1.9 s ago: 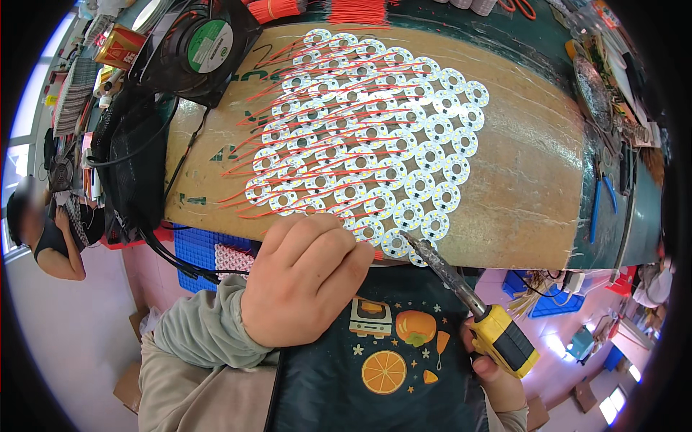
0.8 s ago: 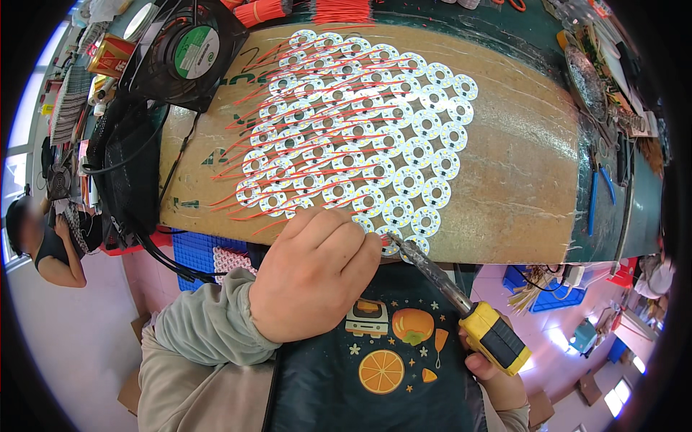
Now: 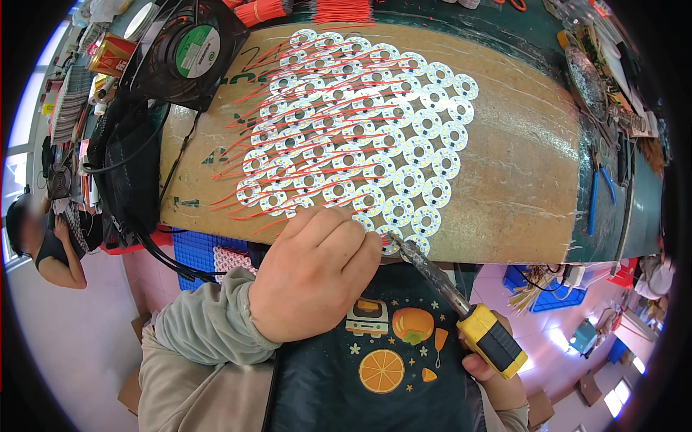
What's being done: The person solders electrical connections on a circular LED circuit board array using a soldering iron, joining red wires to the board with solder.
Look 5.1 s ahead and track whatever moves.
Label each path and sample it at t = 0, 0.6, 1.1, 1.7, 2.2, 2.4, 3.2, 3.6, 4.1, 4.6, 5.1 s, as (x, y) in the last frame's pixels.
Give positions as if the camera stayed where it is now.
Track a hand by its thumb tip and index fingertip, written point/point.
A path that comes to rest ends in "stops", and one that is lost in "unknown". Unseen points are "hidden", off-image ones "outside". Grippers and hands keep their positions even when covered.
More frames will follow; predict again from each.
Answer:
yellow soldering gun: (479, 324) (479, 324) (486, 326) (486, 334) (479, 335) (478, 334) (489, 327) (487, 313) (480, 308) (480, 307) (487, 311)
small bunch of red wires: (386, 241) (386, 240) (385, 241) (390, 252) (390, 251) (391, 251) (388, 255) (397, 215) stops
left hand: (354, 261)/(374, 239) (353, 261)/(374, 240) (354, 261)/(374, 241) (357, 265)/(379, 247) (360, 270)/(382, 251) (362, 270)/(381, 251) (362, 265)/(380, 253) (359, 231)/(386, 217) (359, 231)/(387, 212) stops
right hand: (453, 366)/(455, 330) (452, 367)/(453, 329) (458, 365)/(457, 330) (462, 380)/(466, 330) (460, 374)/(464, 345) (458, 373)/(463, 343) (462, 375)/(466, 321) (453, 357)/(455, 323) (446, 350)/(450, 317) (446, 352)/(451, 316) (453, 354)/(457, 317)

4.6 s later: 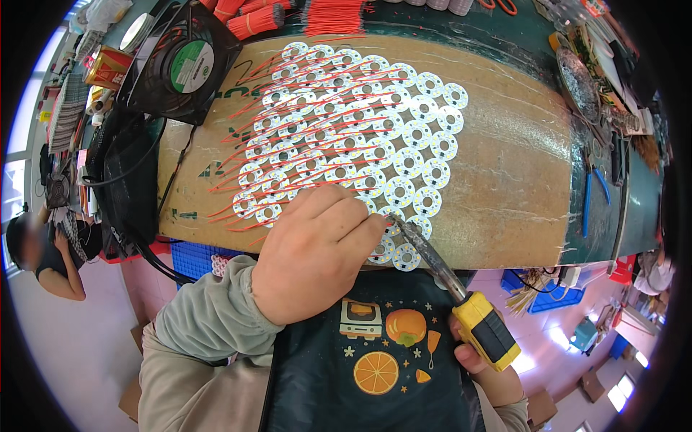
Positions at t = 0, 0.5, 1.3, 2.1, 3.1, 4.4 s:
yellow soldering gun: (475, 311) (482, 314) (476, 321) (481, 320) (490, 302) (494, 291)
left hand: (358, 239)/(378, 222) (358, 237)/(379, 221) (359, 249)/(385, 234) (359, 252)/(385, 234) (363, 227)/(386, 215) (367, 210)/(389, 195)
right hand: (441, 356)/(446, 321) (449, 357)/(453, 322) (446, 361)/(450, 328) (450, 359)/(452, 326) (460, 342)/(462, 331) (465, 333)/(462, 322)

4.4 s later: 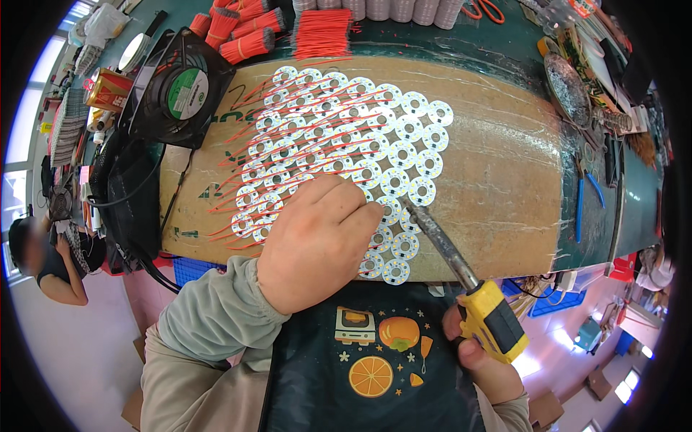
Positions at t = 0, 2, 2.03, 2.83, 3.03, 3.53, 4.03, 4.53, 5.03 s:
yellow soldering gun: (484, 300) (566, 189) (566, 190) (571, 189) (556, 227) (478, 313) (472, 315) (471, 316) (480, 313)
small bunch of red wires: hidden (353, 32) (355, 35) (393, 141) (402, 175) (389, 233) stops
left hand: (356, 227)/(376, 212) (323, 40)/(324, 30) (325, 42)/(328, 32) (336, 86)/(334, 73) (363, 201)/(383, 165) (354, 248)/(380, 224) stops
right hand: (456, 342)/(454, 331) (558, 250)/(530, 198) (557, 249)/(530, 197) (561, 253)/(530, 197) (537, 294)/(515, 230) (448, 361)/(448, 333) (457, 356)/(456, 338) (446, 356)/(445, 323) (450, 355)/(456, 338)

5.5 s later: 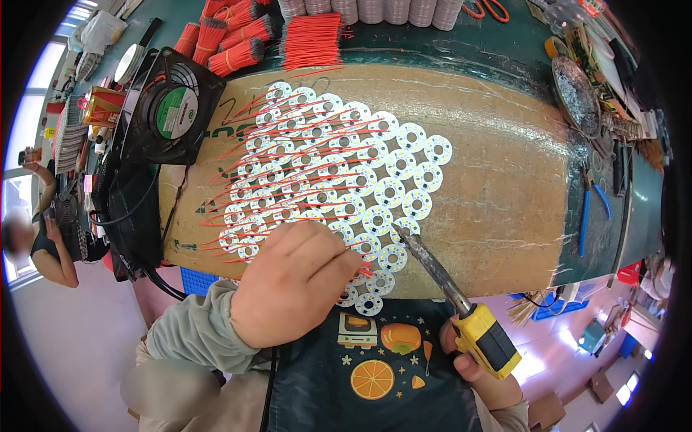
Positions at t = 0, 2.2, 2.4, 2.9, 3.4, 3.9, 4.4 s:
yellow soldering gun: (476, 323) (463, 310) (466, 314) (471, 319) (468, 321) (469, 322) (489, 314)
small bunch of red wires: (364, 269) (377, 221) (376, 224) (374, 232) (382, 239) (381, 239) (375, 241)
left hand: (333, 275)/(358, 256) (346, 241)/(366, 222) unknown
right hand: (444, 361)/(448, 347) (434, 346)/(437, 341) (435, 352)/(440, 345) (441, 357)/(446, 344) (436, 361)/(436, 333) (435, 360)/(436, 336) (447, 353)/(457, 326)

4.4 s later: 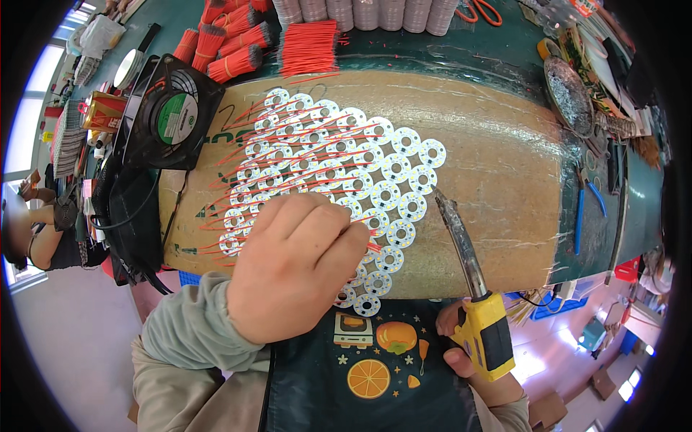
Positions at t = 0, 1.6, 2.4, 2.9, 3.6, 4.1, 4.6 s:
yellow soldering gun: (486, 312) (468, 298) (464, 319) (458, 316) (471, 309) (467, 288) (466, 283)
small bunch of red wires: (372, 243) (386, 208) (379, 230) (378, 232) (376, 235) (385, 193) (391, 187)
left hand: (335, 252)/(360, 230) (350, 215)/(375, 196) (348, 234)/(371, 219) unknown
right hand: (446, 352)/(454, 325) (437, 340)/(438, 330) (431, 358)/(438, 343) (429, 358)/(436, 343) (440, 349)/(441, 339) (429, 334)/(433, 328) (426, 332)/(429, 329)

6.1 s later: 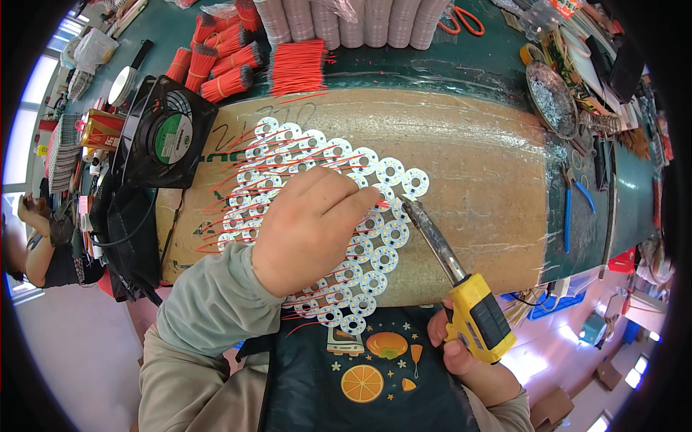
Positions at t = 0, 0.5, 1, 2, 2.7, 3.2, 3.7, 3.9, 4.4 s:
yellow soldering gun: (470, 294) (462, 297) (460, 298) (501, 262) (480, 243) (478, 241) (473, 240) (478, 240) (485, 245)
small bunch of red wires: (382, 204) (385, 215) (385, 214) (388, 171) stops
left hand: (354, 211)/(374, 196) (353, 226)/(377, 211) (355, 224)/(378, 209) (367, 181)/(377, 169) (363, 184)/(381, 172) unknown
right hand: (436, 341)/(438, 332) (430, 342)/(434, 335) (426, 340)/(428, 332) (468, 338)/(466, 268) (457, 316)/(454, 270) (456, 313)/(453, 275) (452, 311)/(451, 280) (459, 312)/(455, 269) (465, 321)/(457, 261)

